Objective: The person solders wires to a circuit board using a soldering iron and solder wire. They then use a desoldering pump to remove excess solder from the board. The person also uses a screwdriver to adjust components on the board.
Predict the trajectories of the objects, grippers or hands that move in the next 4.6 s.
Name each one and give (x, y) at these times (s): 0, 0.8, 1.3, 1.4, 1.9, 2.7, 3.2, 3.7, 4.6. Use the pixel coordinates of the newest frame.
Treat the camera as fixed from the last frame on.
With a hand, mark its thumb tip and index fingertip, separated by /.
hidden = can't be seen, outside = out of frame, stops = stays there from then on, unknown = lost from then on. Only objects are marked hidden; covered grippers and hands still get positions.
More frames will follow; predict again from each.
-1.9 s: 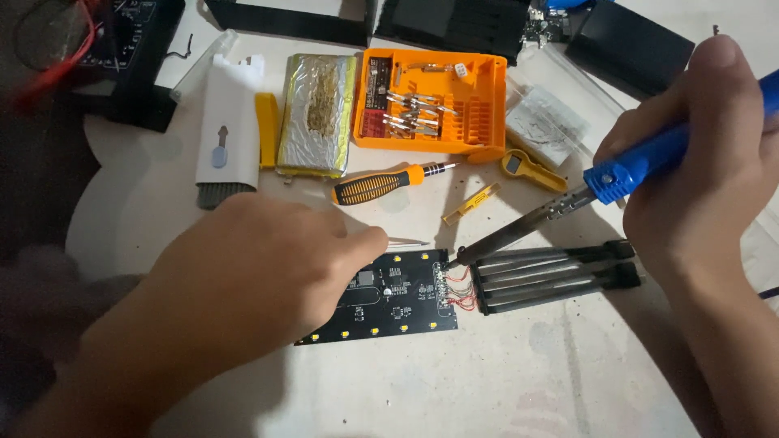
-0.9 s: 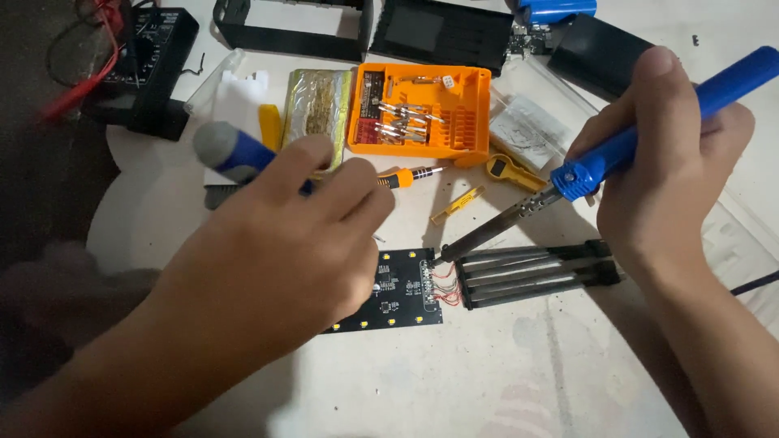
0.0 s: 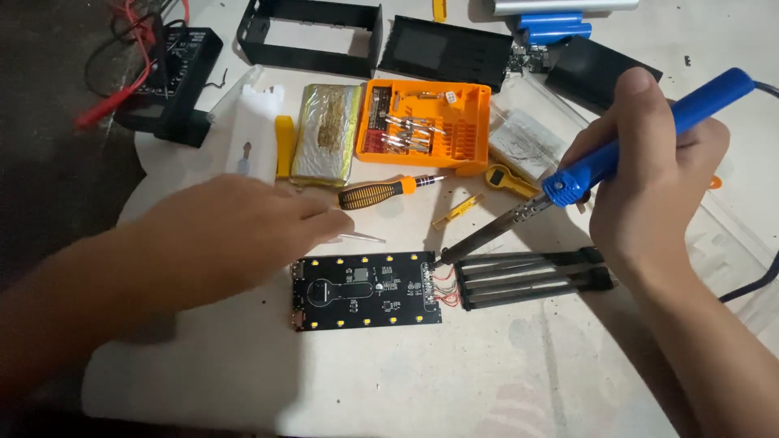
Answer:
blue and grey screwdriver: (349, 235) (210, 198) (155, 223) (140, 231) (193, 214) (296, 227) (301, 224) (341, 228) (319, 228)
left hand: (280, 254)/(344, 233) (307, 241)/(311, 232) (274, 251)/(313, 234) (262, 249)/(301, 233) (292, 236)/(282, 235) (229, 244)/(290, 227) (288, 234)/(312, 220) (293, 250)/(330, 220) (266, 258)/(303, 237)

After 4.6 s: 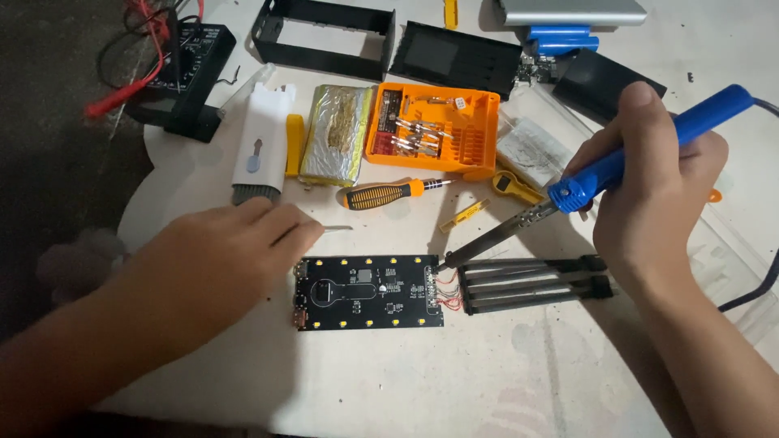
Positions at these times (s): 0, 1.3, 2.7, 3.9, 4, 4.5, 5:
blue and grey screwdriver: (326, 227) (366, 190) (366, 171) (386, 194) (385, 193) (392, 195) (393, 196)
left hand: (272, 256)/(310, 235) (360, 198)/(391, 196) (387, 205)/(398, 142) (411, 218)/(412, 188) (412, 217)/(413, 188) (420, 225)/(412, 184) (420, 227)/(412, 185)
right hand: (630, 93)/(574, 172) (636, 91)/(597, 164) (627, 95)/(588, 168) (621, 98)/(578, 171) (621, 99)/(581, 170) (623, 100)/(577, 172) (629, 99)/(575, 177)

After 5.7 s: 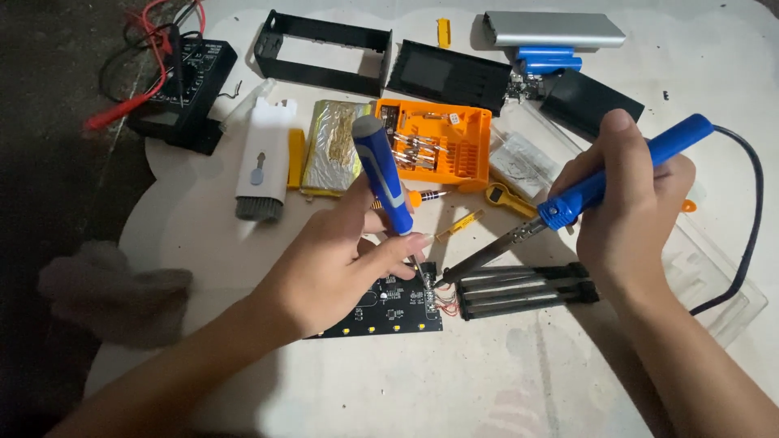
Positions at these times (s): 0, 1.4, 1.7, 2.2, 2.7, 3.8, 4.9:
blue and grey screwdriver: (394, 207) (395, 209) (395, 210) (395, 210) (398, 215) (398, 217) (401, 222)
left hand: (420, 240)/(407, 175) (419, 243)/(410, 193) (418, 245)/(413, 191) (421, 248)/(410, 217) (421, 252)/(416, 213) (420, 256)/(414, 225) (424, 261)/(418, 228)

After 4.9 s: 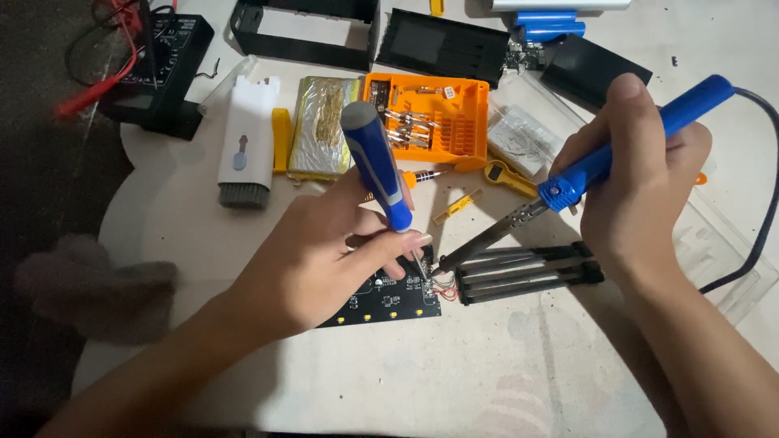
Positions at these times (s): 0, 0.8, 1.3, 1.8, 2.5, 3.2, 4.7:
blue and grey screwdriver: (392, 202) (392, 201) (391, 202) (393, 201) (383, 195) (376, 191) (323, 156)
left hand: (418, 243)/(411, 209) (418, 246)/(409, 206) (418, 245)/(406, 204) (417, 244)/(407, 211) (408, 233)/(399, 211) (407, 235)/(391, 208) (356, 197)/(356, 192)
right hand: (618, 83)/(566, 169) (614, 86)/(565, 165) (617, 84)/(567, 169) (615, 85)/(568, 169) (609, 90)/(579, 162) (617, 81)/(577, 161) (625, 83)/(578, 153)

